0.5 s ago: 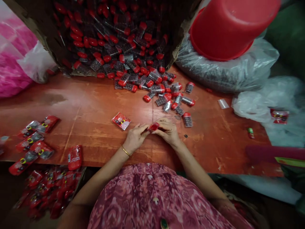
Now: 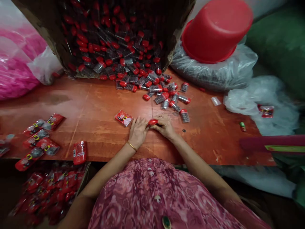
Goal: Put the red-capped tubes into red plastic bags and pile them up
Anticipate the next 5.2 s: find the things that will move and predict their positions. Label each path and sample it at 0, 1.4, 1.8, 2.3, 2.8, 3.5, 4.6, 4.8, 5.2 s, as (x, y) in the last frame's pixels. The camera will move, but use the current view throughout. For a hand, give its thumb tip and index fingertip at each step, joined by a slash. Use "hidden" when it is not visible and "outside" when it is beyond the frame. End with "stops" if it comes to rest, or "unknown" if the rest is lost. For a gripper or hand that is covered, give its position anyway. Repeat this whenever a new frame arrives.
red plastic bag with a tube inside: (152, 123) (80, 125) stops
red plastic bag: (123, 118) hidden (128, 114) (131, 108) (145, 110) (151, 113) (152, 114) (149, 109) (149, 112)
red-capped tube: (184, 116) (176, 117) (175, 116) (178, 116) (178, 116) (176, 117) (162, 120) (159, 115) (154, 114)
right hand: (150, 125)/(149, 124) (170, 123)/(175, 115) (168, 123)/(169, 119) (156, 120)/(155, 116) (151, 108)/(150, 116) (173, 120)/(178, 114) (166, 119)/(160, 120) (164, 117)/(162, 118) (159, 117)/(159, 119)

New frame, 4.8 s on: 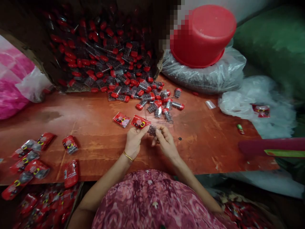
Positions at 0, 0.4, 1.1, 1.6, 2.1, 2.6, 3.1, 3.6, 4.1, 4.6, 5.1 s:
red plastic bag: (141, 123) (140, 126) (79, 131) (58, 129) stops
red-capped tube: (150, 129) (144, 129) (80, 129) hidden hidden hidden hidden hidden hidden hidden hidden
red plastic bag: (122, 120) (122, 120) (122, 120) (121, 120) (127, 119) (141, 125) (138, 122) (142, 124) (144, 128) (141, 126) (141, 124)
red-capped tube: (167, 114) (167, 114) (166, 114) (163, 121) (162, 120) (162, 120) (163, 120) (159, 134) (159, 140) (153, 136) (149, 131)
left hand: (152, 127)/(148, 126) (151, 127)/(148, 130) (82, 124)/(93, 123) (127, 122)/(123, 118) (130, 121)/(130, 117) (142, 124)/(142, 125) (138, 119)/(137, 122) (142, 122)/(142, 123) (146, 126)/(143, 129) (147, 129)/(145, 127) (150, 128)/(147, 126)
right hand: (156, 130)/(155, 130) (151, 130)/(152, 132) (159, 117)/(163, 113) (162, 125)/(165, 117) (139, 124)/(135, 123) (145, 122)/(145, 130) (161, 124)/(164, 117) (164, 133)/(158, 135) (163, 134)/(159, 143) (158, 133)/(154, 139) (155, 129)/(150, 133)

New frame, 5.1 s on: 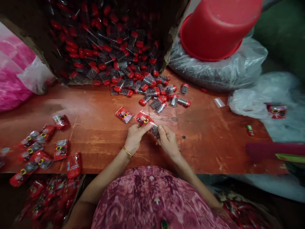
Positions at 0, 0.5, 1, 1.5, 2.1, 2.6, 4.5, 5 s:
red plastic bag: (144, 120) (141, 115) (114, 117) (72, 129) stops
red-capped tube: (152, 128) (145, 119) (116, 118) hidden hidden hidden hidden hidden
red plastic bag: (124, 114) (124, 114) (124, 114) (124, 114) (126, 113) (135, 113) (149, 107) (146, 106)
red-capped tube: (161, 107) (161, 107) (161, 107) (158, 111) (161, 115) (161, 115) hidden hidden
left hand: (154, 125)/(151, 123) (150, 122)/(149, 123) (120, 118)/(124, 119) (128, 117)/(124, 113) (131, 116)/(129, 113) (139, 116)/(139, 117) (155, 120)/(155, 115) unknown
right hand: (159, 126)/(154, 130) (152, 120)/(151, 123) (144, 113)/(146, 112) (160, 124)/(156, 121) (138, 122)/(137, 121) (143, 116)/(145, 125) unknown

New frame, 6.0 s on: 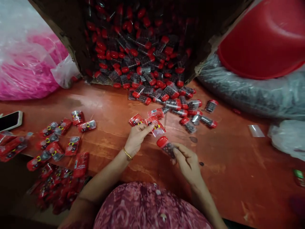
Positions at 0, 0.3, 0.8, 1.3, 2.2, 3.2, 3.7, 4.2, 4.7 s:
red plastic bag: (156, 127) (156, 131) (156, 133) (153, 130) (146, 132) (89, 136) stops
red-capped tube: (166, 146) (165, 148) (164, 146) (159, 140) (150, 139) hidden hidden hidden hidden
red plastic bag: (136, 120) (136, 120) (136, 120) (136, 120) (136, 120) (138, 123) (140, 122) (154, 132) (147, 131)
red-capped tube: (188, 125) (188, 125) (188, 125) (188, 125) (188, 125) (172, 130) (171, 132) (174, 134) (174, 134)
left hand: (156, 125)/(153, 131) (156, 129)/(155, 135) (161, 137)/(159, 136) (162, 136)/(160, 138) (154, 135)/(157, 137) (139, 124)/(136, 119) (143, 123)/(143, 122) (154, 135)/(153, 137) (149, 131)/(147, 133)
right hand: (173, 148)/(165, 147) (170, 148)/(163, 148) (168, 147)/(161, 147) (163, 142)/(159, 143) (154, 148)/(155, 145) (173, 135)/(174, 128) (159, 137)/(158, 131) (160, 133)/(158, 142) (170, 136)/(175, 128)

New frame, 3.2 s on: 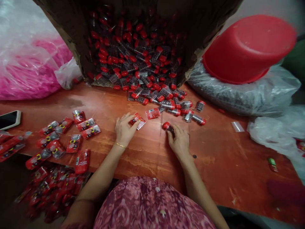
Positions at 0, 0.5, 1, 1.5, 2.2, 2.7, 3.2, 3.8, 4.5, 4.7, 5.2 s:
red plastic bag: (137, 121) (139, 119) (152, 127) (146, 126) (150, 131) (151, 128) (152, 124) (151, 126) (112, 120) (100, 117) (100, 117)
red-capped tube: (168, 128) (168, 128) (170, 129) (170, 129) (164, 142) (158, 137) (156, 131) (155, 130) (115, 120) hidden hidden
red-capped tube: (189, 116) (189, 116) (189, 116) (189, 116) (189, 116) (189, 116) (189, 116) (189, 116) (189, 116) (190, 115) (171, 128)
left hand: (139, 121)/(136, 118) (143, 121)/(143, 119) (153, 129)/(152, 132) (149, 125)/(146, 128) (153, 131)/(152, 131) (160, 134)/(155, 130) (160, 131)/(158, 132) (157, 130)/(157, 139) (115, 116)/(121, 118) (99, 117)/(112, 117) (140, 121)/(139, 119)
right hand: (169, 131)/(169, 125) (157, 132)/(155, 127) (158, 128)/(157, 136) (166, 132)/(171, 125) (167, 141)/(162, 144) (165, 139)/(159, 138) (161, 135)/(156, 134) (159, 132)/(159, 134) (174, 119)/(175, 119) (183, 119)/(185, 114) (169, 135)/(168, 132)

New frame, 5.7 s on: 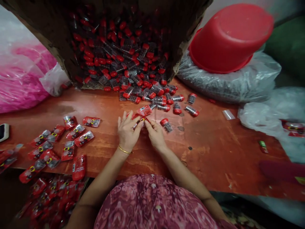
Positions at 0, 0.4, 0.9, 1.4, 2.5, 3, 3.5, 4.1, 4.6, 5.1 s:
red plastic bag: (140, 120) (144, 126) (144, 125) (146, 128) (145, 126) (140, 129) (91, 124) stops
red-capped tube: (166, 125) (166, 125) (167, 124) (164, 138) (152, 132) (145, 130) hidden hidden hidden hidden
red plastic bag: hidden (131, 119) (131, 119) (131, 119) (131, 119) (131, 119) (131, 119) (132, 118) (140, 126) (137, 123)
red-capped tube: (177, 108) (177, 108) (177, 108) (177, 108) (177, 108) (177, 108) (168, 120) (153, 128) (158, 129) (156, 130)
left hand: (142, 122)/(140, 116) (148, 125)/(146, 127) (144, 122)/(143, 124) (148, 125)/(146, 127) (154, 130)/(150, 131) (147, 129)/(146, 130) (120, 118)/(122, 118) (135, 121)/(135, 118) (141, 129)/(141, 129) (137, 123)/(136, 126)
right hand: (145, 122)/(142, 124) (148, 126)/(147, 133) (167, 126)/(172, 124) (164, 139)/(165, 137) (154, 135)/(153, 135) (149, 131)/(155, 133) (166, 124)/(170, 117) (145, 127)/(144, 123) (143, 128)/(144, 137) (159, 130)/(160, 125)

